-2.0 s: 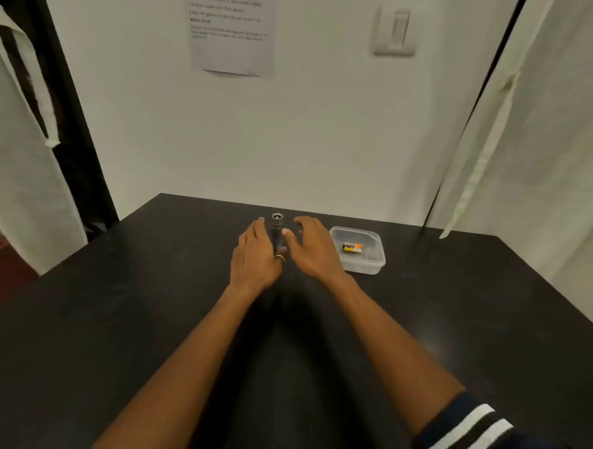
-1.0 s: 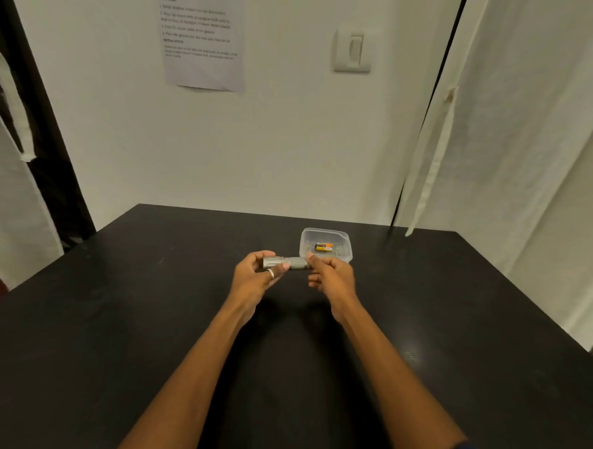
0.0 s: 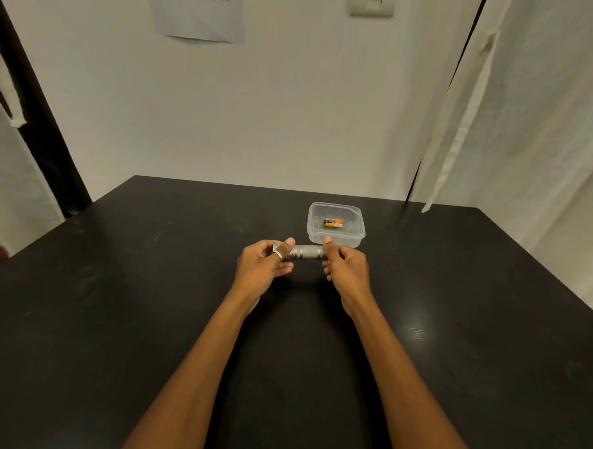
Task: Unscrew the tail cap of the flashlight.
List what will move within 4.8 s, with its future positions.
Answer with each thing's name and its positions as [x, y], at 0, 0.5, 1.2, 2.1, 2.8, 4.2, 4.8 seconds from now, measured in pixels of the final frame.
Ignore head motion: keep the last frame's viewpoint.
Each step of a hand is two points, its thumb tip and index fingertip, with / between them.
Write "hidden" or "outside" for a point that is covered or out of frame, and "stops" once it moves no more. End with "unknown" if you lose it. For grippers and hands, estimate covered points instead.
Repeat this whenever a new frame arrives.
left hand: [291, 239]/[291, 249] [280, 234]/[282, 243] stops
right hand: [329, 236]/[320, 255] [330, 235]/[318, 249] [320, 241]/[314, 250] [323, 242]/[321, 244] [324, 239]/[322, 242] [322, 248]/[324, 239] [322, 240]/[321, 243]

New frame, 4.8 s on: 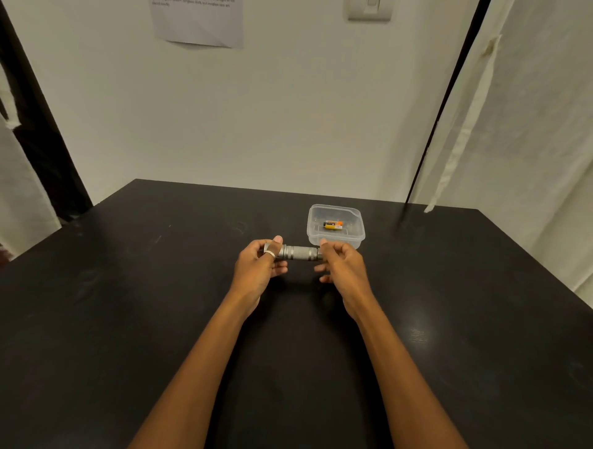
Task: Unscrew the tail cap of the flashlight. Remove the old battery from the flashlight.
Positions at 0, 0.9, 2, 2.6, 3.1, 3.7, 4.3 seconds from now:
silver flashlight body: [291, 252] [290, 251] [284, 247] [284, 247] [284, 247] [280, 237] [288, 246]
silver flashlight tail cap: [321, 253] [320, 252] [330, 256] [331, 267] hidden hidden hidden
left hand: [277, 238]/[280, 244] [276, 238]/[278, 240] [270, 235]/[273, 240] [269, 235]/[272, 239] [269, 234]/[273, 239] [272, 230]/[264, 219] [289, 255]/[275, 239]
right hand: [322, 242]/[321, 245] [322, 241]/[319, 248] [328, 261]/[328, 244] [327, 272]/[330, 263] [322, 242]/[324, 230] [299, 258]/[297, 248] [318, 244]/[317, 235]

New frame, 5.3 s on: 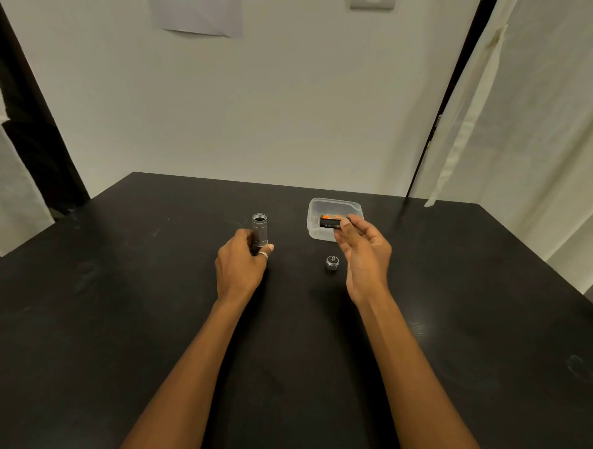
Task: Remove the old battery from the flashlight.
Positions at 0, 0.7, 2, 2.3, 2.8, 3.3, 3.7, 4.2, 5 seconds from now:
black battery holder: [332, 223] [314, 241] [295, 245] stops
black and copper battery: hidden hidden [298, 244] [297, 243] [301, 240] [350, 240] [346, 252] [341, 266] [341, 266]
left hand: [270, 245]/[255, 239] [294, 234]/[299, 229] [291, 244]/[299, 243] [290, 243]/[297, 243] [293, 243]/[300, 241] [291, 242]/[295, 240] [291, 243]/[294, 240] [286, 241]/[294, 243] [290, 240]/[301, 243]
right hand: [343, 223]/[347, 216] [325, 225]/[327, 227] [291, 258]/[302, 236] [290, 258]/[302, 236] [302, 239]/[309, 231] [353, 234]/[357, 228] [344, 258]/[340, 253] [343, 232]/[340, 233] [291, 258]/[303, 232]

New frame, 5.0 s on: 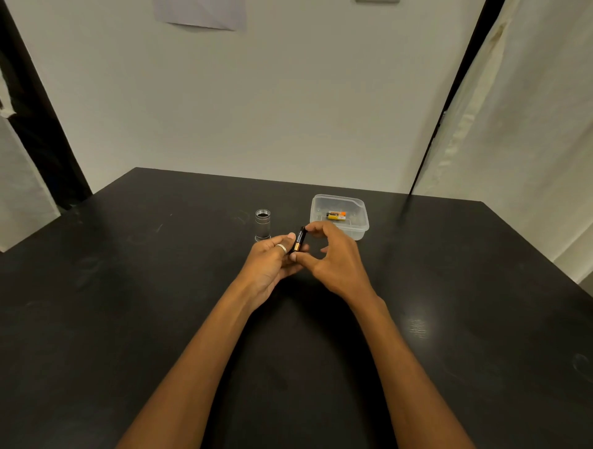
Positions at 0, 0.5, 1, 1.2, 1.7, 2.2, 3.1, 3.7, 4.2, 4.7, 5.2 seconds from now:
black and copper battery: [299, 241] [303, 243] [307, 244] [306, 243] [298, 246] [317, 222] [353, 259] stops
left hand: [293, 236]/[304, 239] [296, 239]/[307, 247] [298, 241]/[309, 253] [297, 241]/[308, 255] [293, 239]/[306, 247] [292, 237]/[303, 246] [290, 238]/[300, 243] [289, 238]/[299, 240] [288, 238]/[297, 238] [289, 240]/[305, 241] [292, 236]/[307, 244]
right hand: [295, 255]/[306, 228] [300, 252]/[309, 230] [301, 256]/[311, 230] [301, 255]/[310, 231] [295, 255]/[297, 237] [322, 223]/[318, 217] [355, 253]/[354, 268] [365, 236]/[359, 253] [364, 250]/[355, 260] [294, 258]/[305, 225] [295, 256]/[307, 228]

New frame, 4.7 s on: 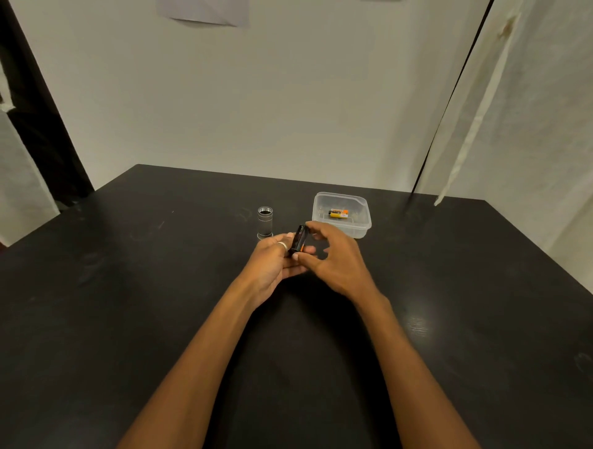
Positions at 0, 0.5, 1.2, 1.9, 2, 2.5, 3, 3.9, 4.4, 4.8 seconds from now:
black battery holder: [298, 240] [302, 241] [302, 244] [307, 249] [302, 247] [299, 246] [298, 245] [303, 240] stops
silver and orange battery: hidden [304, 240] [305, 242] [309, 248] [304, 245] [302, 245] [301, 245] [360, 229] [360, 259] [359, 260]
left hand: [291, 238]/[308, 238] [295, 234]/[309, 242] [298, 236]/[310, 249] [303, 240]/[315, 253] [300, 237]/[313, 251] [297, 236]/[312, 248] [296, 236]/[310, 247] [298, 234]/[308, 237] stops
right hand: [297, 256]/[307, 222] [298, 254]/[309, 226] [301, 252]/[309, 235] [314, 249]/[321, 236] [305, 253]/[313, 238] [302, 250]/[303, 235] [300, 250]/[300, 236] [369, 217]/[364, 223] [357, 250]/[357, 257] [361, 242]/[360, 260]

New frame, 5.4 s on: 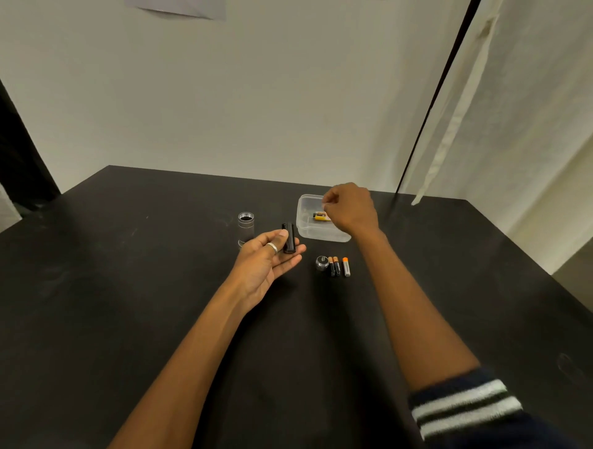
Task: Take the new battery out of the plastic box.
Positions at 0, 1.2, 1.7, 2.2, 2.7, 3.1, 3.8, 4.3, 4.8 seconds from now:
yellow and silver battery: [322, 218] [316, 204] [295, 233] [287, 241] [290, 236] [291, 237] [289, 238] [291, 240] hidden
right hand: [330, 206]/[323, 203] [317, 201]/[318, 192] [300, 233]/[302, 228] [288, 249]/[291, 248] [282, 251]/[295, 223] [282, 253]/[291, 225] [288, 256]/[294, 216] [290, 258]/[294, 222] [325, 214]/[322, 214]

